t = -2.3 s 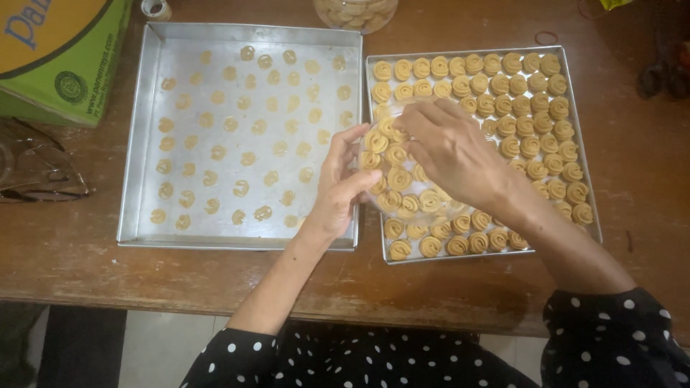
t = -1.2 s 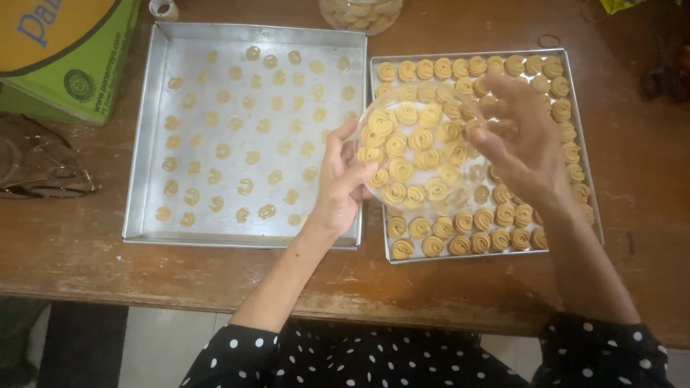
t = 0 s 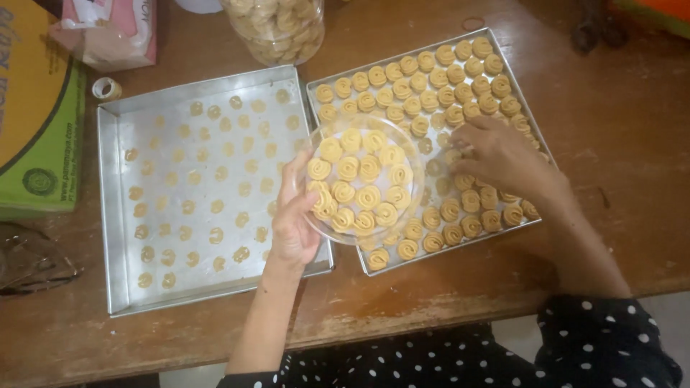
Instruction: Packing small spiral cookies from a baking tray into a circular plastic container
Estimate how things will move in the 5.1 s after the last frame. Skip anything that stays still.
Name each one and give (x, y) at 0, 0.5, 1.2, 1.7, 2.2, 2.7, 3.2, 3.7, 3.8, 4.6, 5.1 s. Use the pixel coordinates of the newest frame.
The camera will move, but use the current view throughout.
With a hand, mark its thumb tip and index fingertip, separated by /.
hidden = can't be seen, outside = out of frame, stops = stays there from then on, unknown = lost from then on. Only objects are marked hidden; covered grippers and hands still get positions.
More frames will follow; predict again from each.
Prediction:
small spiral cookie: (453, 157) (453, 159) (451, 157) (451, 158) (453, 160) (369, 180) (316, 188) (314, 186) (313, 183) (319, 178) (315, 184)
left hand: (316, 194)/(309, 148) (318, 193)/(312, 146) (315, 192)/(313, 149) (314, 194)/(313, 149) (317, 195)/(314, 150) (319, 194)/(321, 155) (318, 193)/(322, 158) (312, 190)/(316, 154) (308, 189)/(317, 154) (306, 188)/(322, 156) (296, 184)/(321, 159)
right hand: (449, 176)/(455, 151) (452, 176)/(451, 151) (450, 170)/(455, 159) (449, 171)/(458, 163) (451, 173)/(453, 162) (376, 189)/(364, 171) (325, 199)/(310, 189) (333, 196)/(325, 193) (332, 196)/(325, 192) (375, 132)/(362, 131) (443, 140)/(434, 131)

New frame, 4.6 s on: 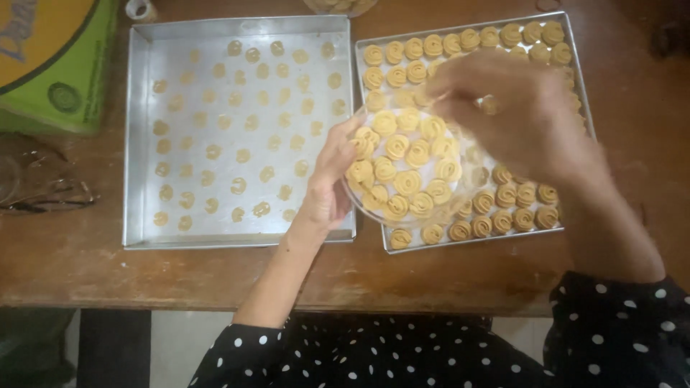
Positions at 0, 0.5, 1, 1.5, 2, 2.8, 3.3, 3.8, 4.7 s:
round clear plastic container: (410, 158) (409, 156) (399, 145) (399, 147) (398, 149) (406, 160) stops
small spiral cookie: (364, 140) (361, 145) (352, 137) (349, 141) (349, 141) hidden hidden hidden hidden
small spiral cookie: hidden hidden hidden hidden hidden (427, 138) (362, 135) stops
left hand: (353, 147)/(369, 118) (342, 141)/(370, 119) (342, 135)/(351, 100) (344, 140)/(351, 104) (343, 140)/(349, 106) (357, 146)/(366, 116) (359, 150)/(368, 121) (353, 148)/(360, 117) (353, 145)/(367, 117)
right hand: (441, 97)/(428, 95) (497, 124)/(489, 112) (461, 144)/(458, 124) (449, 150)/(447, 134) (450, 140)/(449, 130) (434, 150)/(424, 130) (371, 130)/(362, 131) (373, 144)/(375, 143) (384, 154)/(384, 163)

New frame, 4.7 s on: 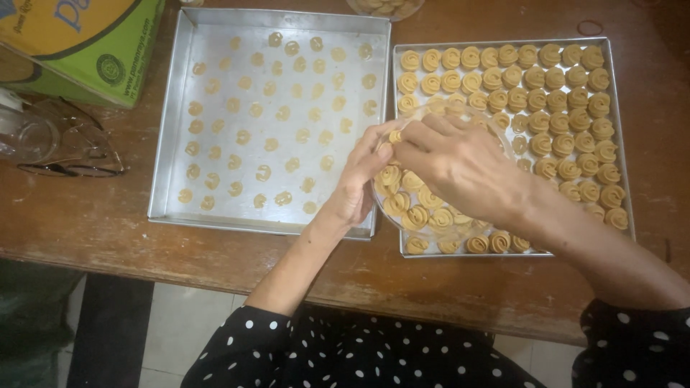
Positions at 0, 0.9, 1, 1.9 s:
right hand: (415, 157)/(413, 165) (402, 162)/(410, 165) (402, 163)/(409, 163) (416, 150)/(421, 150)

